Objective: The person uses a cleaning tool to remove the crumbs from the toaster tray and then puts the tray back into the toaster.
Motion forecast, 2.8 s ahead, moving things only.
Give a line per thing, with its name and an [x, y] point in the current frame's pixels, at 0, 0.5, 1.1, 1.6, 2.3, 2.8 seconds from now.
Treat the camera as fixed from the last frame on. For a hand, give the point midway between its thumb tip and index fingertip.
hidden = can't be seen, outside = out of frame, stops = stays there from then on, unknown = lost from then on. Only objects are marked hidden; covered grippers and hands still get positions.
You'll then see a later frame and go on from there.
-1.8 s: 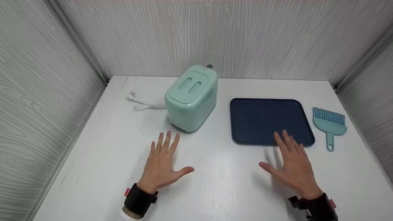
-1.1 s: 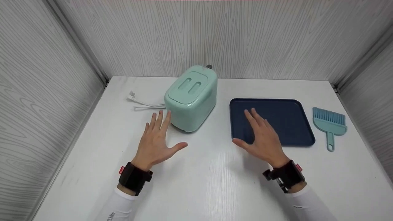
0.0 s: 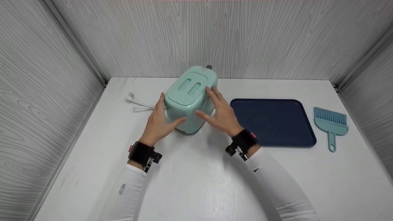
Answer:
mint green toaster: [192, 99] [191, 99] [192, 100] [192, 103] [191, 108] [191, 113]
left hand: [171, 102] [172, 101] [173, 103] [175, 107] [176, 116] [176, 123]
right hand: [200, 97] [194, 96] [195, 98] [197, 101] [198, 108] [199, 115]

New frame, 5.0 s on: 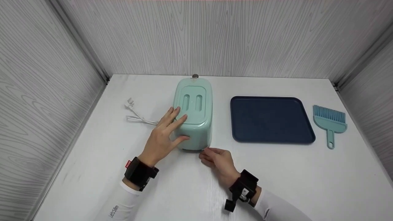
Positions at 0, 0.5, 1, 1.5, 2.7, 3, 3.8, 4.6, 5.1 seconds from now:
right hand: [202, 147] [194, 148] [194, 148] [194, 148] [193, 148] [193, 148] [193, 149] [192, 151] [192, 158]

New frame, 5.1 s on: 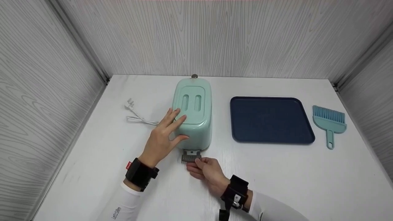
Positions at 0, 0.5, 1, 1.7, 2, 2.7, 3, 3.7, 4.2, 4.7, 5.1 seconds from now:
metal crumb tray with gray handle: [192, 155] [191, 156] [191, 156] [191, 158] [191, 159] [191, 162] [191, 164] [190, 167] [190, 169] [190, 171] [190, 173]
right hand: [192, 158] [195, 157] [196, 153] [196, 157] [196, 159] [196, 165] [196, 168] [196, 175] [196, 180] [196, 183] [197, 187]

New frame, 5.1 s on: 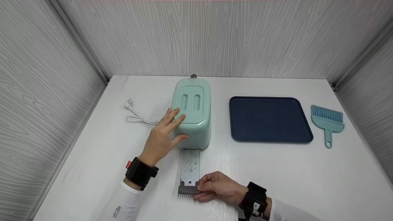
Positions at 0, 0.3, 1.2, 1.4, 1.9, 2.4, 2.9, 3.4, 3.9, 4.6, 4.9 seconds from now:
metal crumb tray with gray handle: [190, 172] [190, 173] [190, 175] [191, 177] [196, 177] [206, 175] [214, 171] [223, 162] [232, 153] [240, 142] [241, 139]
right hand: [196, 185] [197, 186] [198, 192] [198, 194] [204, 195] [215, 193] [223, 189] [231, 179] [239, 169] [245, 159] [245, 155]

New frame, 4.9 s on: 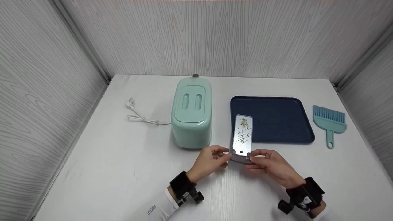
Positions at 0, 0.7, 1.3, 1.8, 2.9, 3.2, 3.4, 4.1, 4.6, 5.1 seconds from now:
metal crumb tray with gray handle: [242, 139] [243, 136] [243, 134] [243, 131] [249, 124] stops
teal hand brush: [330, 123] [330, 123] [330, 123] [330, 123] [330, 123] [329, 122] [329, 122] [332, 124] [336, 121] [334, 108]
left hand: [228, 151] [233, 148] [234, 146] [234, 141] [239, 133] [238, 132] stops
right hand: [246, 155] [247, 151] [260, 140] [284, 129] [326, 129] [327, 131] [326, 133] [332, 134] [338, 127] [343, 116]

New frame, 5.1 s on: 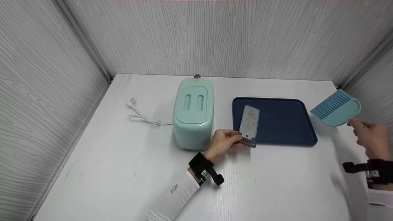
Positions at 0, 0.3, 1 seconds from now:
teal hand brush: [338, 110] [327, 106] [296, 103]
right hand: [347, 118] [339, 113] [309, 108]

